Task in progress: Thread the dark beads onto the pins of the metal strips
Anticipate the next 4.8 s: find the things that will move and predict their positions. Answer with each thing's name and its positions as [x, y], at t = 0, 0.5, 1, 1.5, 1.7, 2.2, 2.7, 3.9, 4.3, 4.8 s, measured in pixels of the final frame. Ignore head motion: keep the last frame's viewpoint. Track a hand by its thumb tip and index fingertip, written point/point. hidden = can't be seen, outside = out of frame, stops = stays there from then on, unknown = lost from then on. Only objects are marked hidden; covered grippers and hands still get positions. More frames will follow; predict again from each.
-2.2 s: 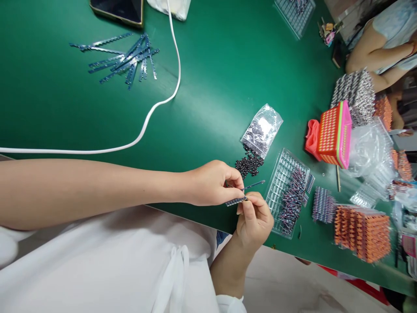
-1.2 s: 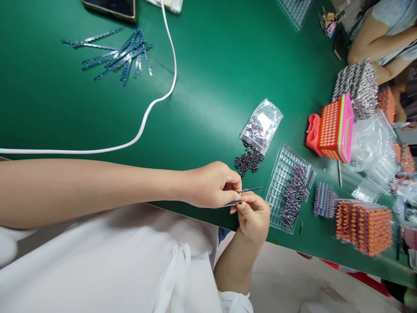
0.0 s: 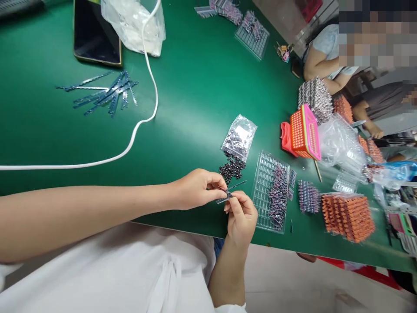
bunch of short pinned metal strips: [222, 200] [222, 212] [221, 190] [221, 189] [221, 189] [220, 182] stops
beaded metal strip: [227, 197] [235, 205] [289, 183] [289, 184] [289, 184] [287, 185] hidden hidden hidden hidden
left hand: [226, 195]/[224, 197] [227, 207]/[222, 213] [228, 184]/[220, 187] [228, 183]/[220, 186] [228, 184]/[220, 186] [225, 175]/[220, 177] stops
right hand: [232, 197]/[229, 197] [235, 212]/[231, 210] [293, 198]/[291, 197] [292, 198]/[289, 197] [292, 198]/[289, 198] [282, 203]/[284, 196] [243, 189]/[244, 171] [239, 197]/[237, 191] [238, 197]/[236, 191] [234, 195]/[233, 190]

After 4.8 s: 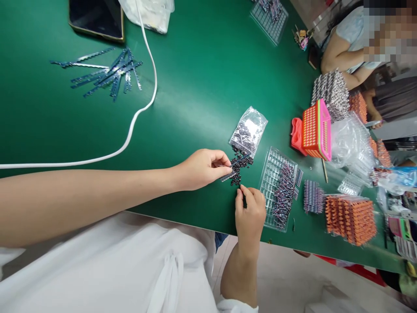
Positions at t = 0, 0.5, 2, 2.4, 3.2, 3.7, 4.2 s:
long blue metal strip: hidden [245, 172] [250, 185] [250, 189] [248, 180] stops
bunch of short pinned metal strips: [227, 177] [231, 184] [235, 200] [234, 201] [232, 197] stops
left hand: [234, 170]/[229, 172] [237, 180]/[233, 182] [240, 196]/[239, 195] [239, 197]/[238, 197] [239, 193]/[235, 193] stops
right hand: [241, 193]/[239, 187] [245, 192]/[242, 194] [243, 196]/[245, 193] [241, 195]/[244, 193] [243, 198]/[241, 199] stops

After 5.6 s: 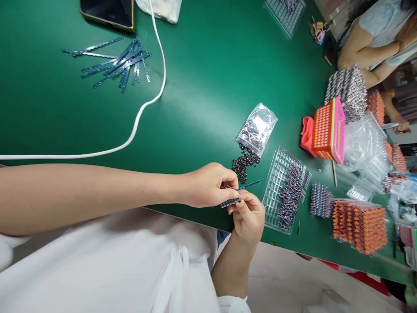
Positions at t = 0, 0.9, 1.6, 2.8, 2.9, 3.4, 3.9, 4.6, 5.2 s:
long blue metal strip: [250, 184] [250, 187] [256, 186] hidden hidden hidden hidden [259, 189] [258, 194]
bunch of short pinned metal strips: [228, 203] [226, 203] [235, 197] [234, 183] [234, 182] [234, 181] [234, 182] [241, 201] [240, 201]
beaded metal strip: [233, 201] [232, 202] [241, 195] [289, 190] hidden hidden hidden hidden hidden
left hand: [238, 196]/[229, 199] [237, 195]/[229, 198] [241, 192]/[236, 196] [243, 178]/[235, 179] [243, 177]/[236, 178] [241, 176]/[236, 179] [240, 177]/[236, 179] [247, 199]/[244, 196] [246, 199]/[243, 198]
right hand: [239, 200]/[238, 199] [238, 201]/[237, 198] [244, 197]/[241, 195] [286, 207]/[286, 199] [268, 203]/[267, 193] [248, 192]/[245, 183] [247, 188]/[244, 184] [251, 194]/[249, 196] [248, 196]/[250, 196]

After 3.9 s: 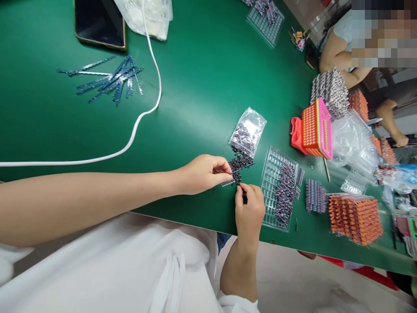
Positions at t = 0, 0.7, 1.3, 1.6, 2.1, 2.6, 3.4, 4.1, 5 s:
long blue metal strip: hidden [251, 188] [250, 192] [250, 182] [251, 185] [249, 179] stops
bunch of short pinned metal strips: [227, 183] [235, 200] [233, 200] [232, 200] [233, 200] [233, 196] [234, 196] [233, 197] [228, 199]
left hand: [233, 178]/[229, 180] [240, 198]/[237, 195] [239, 198]/[237, 197] [239, 197]/[235, 194] [238, 197]/[236, 194] [239, 192]/[235, 190] [239, 193]/[236, 191] [238, 193]/[236, 192] [235, 194]/[233, 194]
right hand: [241, 189]/[239, 185] [245, 193]/[243, 195] [242, 196]/[244, 195] [242, 197]/[244, 194] [242, 198]/[245, 194] [241, 198]/[242, 195] [244, 198]/[241, 197] [242, 198]/[240, 197] [239, 197]/[238, 198]

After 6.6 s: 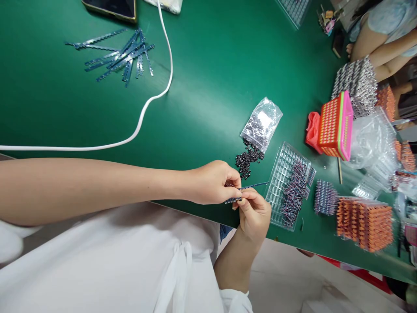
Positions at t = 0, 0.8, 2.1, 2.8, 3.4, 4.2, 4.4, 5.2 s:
long blue metal strip: [255, 185] [258, 176] hidden hidden [258, 164] [264, 184] stops
bunch of short pinned metal strips: [231, 201] [236, 193] [241, 180] [239, 176] [239, 178] [250, 197] [251, 200] [249, 196]
beaded metal strip: [235, 199] [241, 190] [308, 187] hidden hidden hidden hidden hidden
left hand: [241, 195]/[234, 200] [244, 190]/[241, 188] [247, 178]/[240, 179] [245, 172]/[240, 174] [244, 176]/[239, 177] [252, 195]/[250, 194] stops
right hand: [240, 198]/[239, 197] [245, 192]/[244, 190] [308, 202]/[307, 200] [247, 188]/[245, 180] [248, 183]/[244, 181] [252, 195]/[255, 191] stops

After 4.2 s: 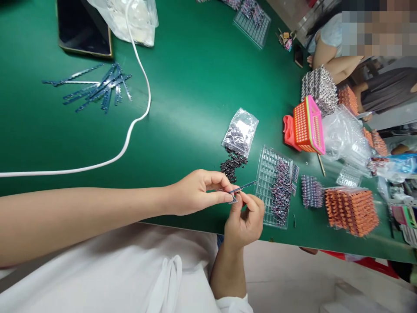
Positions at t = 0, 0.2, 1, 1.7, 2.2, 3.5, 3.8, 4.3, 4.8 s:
bunch of short pinned metal strips: [232, 201] [233, 203] [232, 200] [230, 197] [229, 196] [226, 198] [226, 200] [225, 203] [221, 207]
left hand: [234, 199]/[232, 197] [234, 200]/[231, 199] [234, 198]/[231, 196] [232, 193]/[229, 195] [232, 193]/[229, 194] [229, 194]/[226, 196] [229, 195]/[226, 197] [229, 198]/[223, 201] [227, 203]/[220, 206]
right hand: [238, 198]/[239, 195] [239, 198]/[240, 195] [239, 198]/[240, 198] [235, 199]/[235, 199] [234, 198]/[235, 198] [233, 198]/[233, 199] [233, 198]/[233, 200] [232, 201]/[231, 201] [228, 204]/[228, 203]

